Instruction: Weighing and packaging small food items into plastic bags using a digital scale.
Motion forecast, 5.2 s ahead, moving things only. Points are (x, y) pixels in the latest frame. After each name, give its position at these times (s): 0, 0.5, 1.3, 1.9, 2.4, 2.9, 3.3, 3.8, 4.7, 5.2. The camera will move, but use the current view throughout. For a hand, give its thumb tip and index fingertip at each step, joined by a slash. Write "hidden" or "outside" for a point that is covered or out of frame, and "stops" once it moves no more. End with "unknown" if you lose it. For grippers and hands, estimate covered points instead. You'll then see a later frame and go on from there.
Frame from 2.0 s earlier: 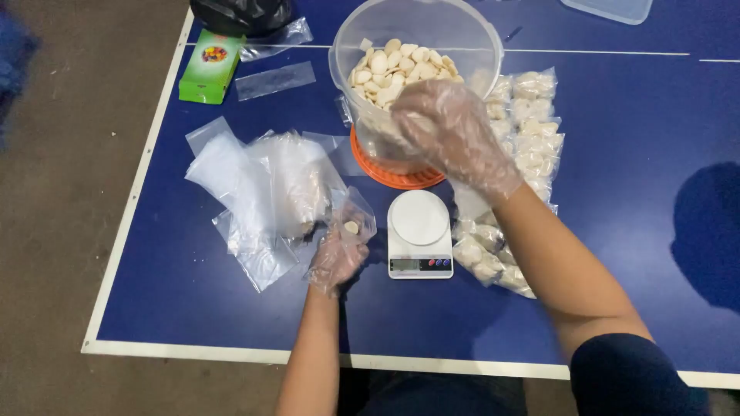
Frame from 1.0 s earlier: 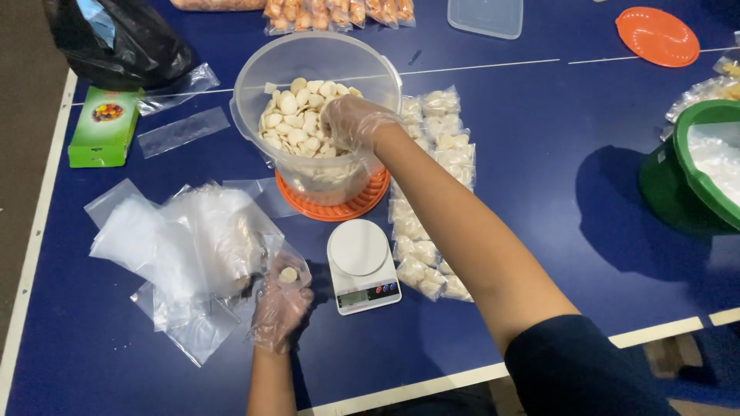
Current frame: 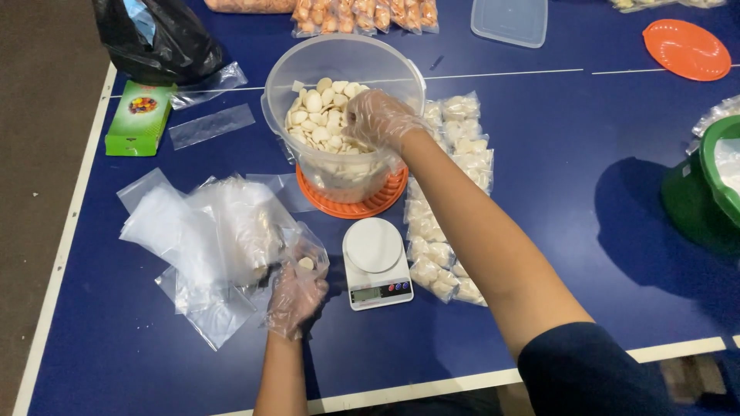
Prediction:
round white cracker: hidden hidden hidden hidden (338, 130) (319, 239) (311, 254) hidden hidden hidden
left hand: (294, 247)/(302, 251) (292, 244)/(302, 245) (291, 250)/(301, 248) (292, 253)/(302, 245) (290, 249)/(302, 251) (287, 250)/(304, 255) (289, 248)/(309, 253) (284, 251)/(313, 251) stops
right hand: (344, 133)/(349, 128) (331, 125)/(354, 115) (340, 111)/(352, 126) (343, 106)/(335, 103) (334, 144)/(338, 126) (320, 245)/(311, 238) (316, 256)/(305, 246) (343, 140)/(330, 137) (363, 136)/(342, 137) (346, 110)/(338, 122)

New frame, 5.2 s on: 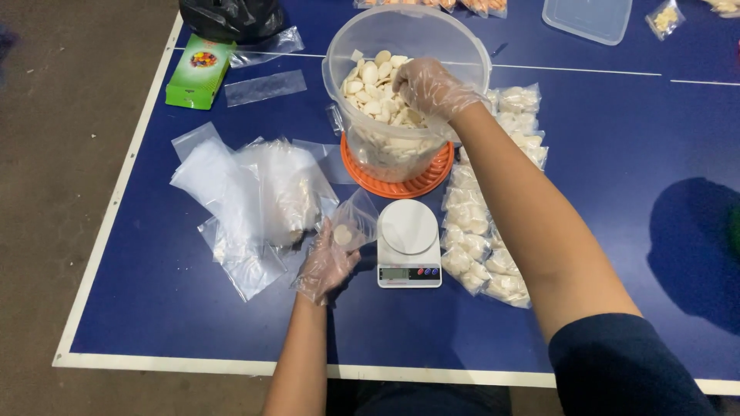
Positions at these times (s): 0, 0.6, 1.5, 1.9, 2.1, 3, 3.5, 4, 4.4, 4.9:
right hand: (405, 85)/(394, 96) (382, 118)/(376, 100) (407, 112)/(403, 86) (401, 127)/(405, 109) (412, 119)/(418, 110) (413, 101)/(410, 102) (402, 107)/(405, 112) (399, 97)/(413, 102) (402, 106)/(417, 101) (410, 94)/(415, 97)

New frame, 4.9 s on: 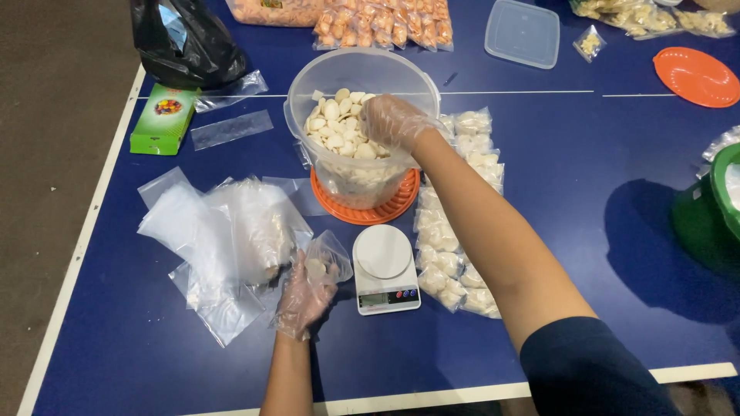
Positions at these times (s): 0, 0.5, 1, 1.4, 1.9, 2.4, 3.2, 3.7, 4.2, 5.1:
right hand: (370, 126)/(375, 128) (343, 111)/(354, 118) (341, 235)/(315, 202) (349, 261)/(317, 251) (330, 261)/(330, 257) (337, 259)/(335, 258) (330, 139)/(350, 125) (335, 115)/(338, 116) (344, 120)/(346, 114) (335, 113)/(343, 117)

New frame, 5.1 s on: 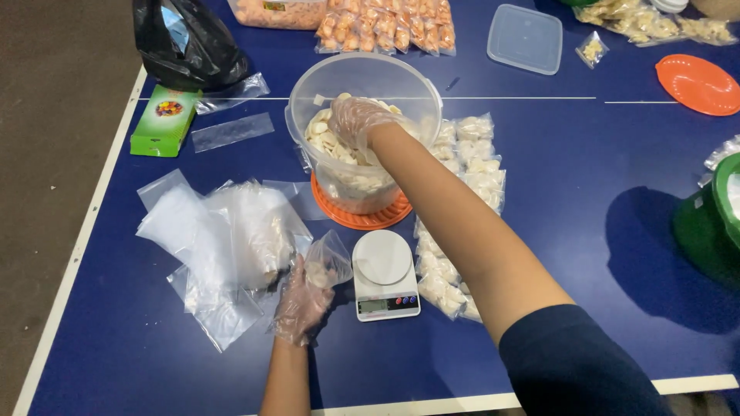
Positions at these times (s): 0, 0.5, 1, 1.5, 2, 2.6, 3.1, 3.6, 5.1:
right hand: (337, 119)/(344, 123) (337, 116)/(347, 123) (334, 117)/(343, 125) (353, 120)/(352, 129) (357, 123)/(355, 132) (333, 122)/(331, 124) (365, 144)/(356, 135) (362, 167)/(346, 159) (335, 227)/(332, 226)

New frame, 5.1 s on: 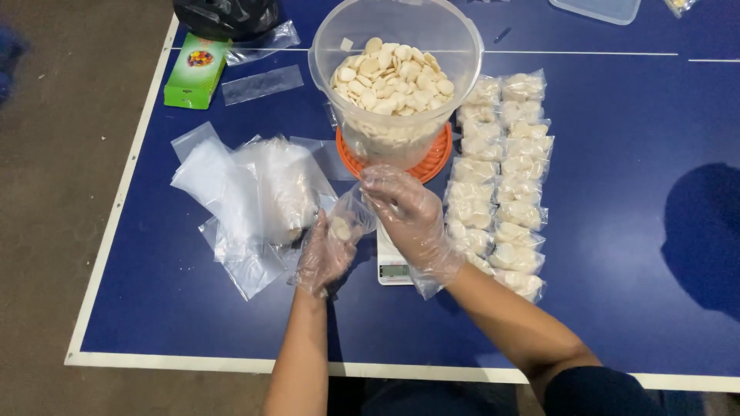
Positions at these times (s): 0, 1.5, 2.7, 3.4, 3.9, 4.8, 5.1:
round white cracker: hidden hidden hidden hidden hidden (383, 76) (398, 123)
right hand: (361, 186)/(358, 184) (382, 51)/(382, 54) (397, 131)/(391, 126) (384, 130)/(382, 126) (404, 120)/(390, 120) (381, 75)/(385, 75) (378, 136)/(383, 120)

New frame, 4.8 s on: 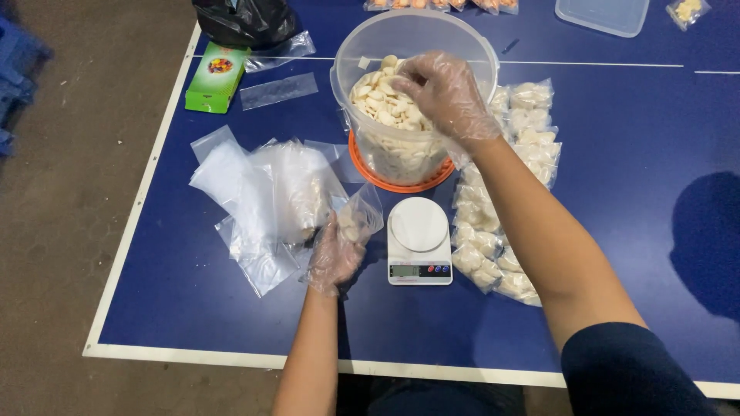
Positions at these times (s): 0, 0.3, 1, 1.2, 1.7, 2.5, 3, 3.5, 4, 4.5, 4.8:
round white cracker: (398, 82) (412, 125) (373, 208) (361, 228) (359, 218) (359, 217) (359, 218) (358, 216) hidden hidden hidden
round white cracker: hidden hidden hidden hidden hidden hidden hidden hidden (389, 153) (359, 215) hidden
left hand: (332, 211)/(357, 207) (335, 206)/(355, 212) (338, 203)/(360, 206) (340, 207)/(358, 209) (342, 217)/(355, 206) (346, 215)/(354, 207) (349, 219)/(354, 210) (351, 224)/(354, 209) (345, 217)/(355, 207) stops
right hand: (395, 82)/(399, 81) (393, 138)/(398, 123) (383, 211)/(383, 201) (383, 208)/(386, 198) (415, 112)/(421, 107) (419, 136)/(424, 117) (421, 126)/(420, 119) (434, 92)/(428, 95) (401, 162)/(391, 154) (373, 212)/(370, 212) (385, 136)/(385, 128)

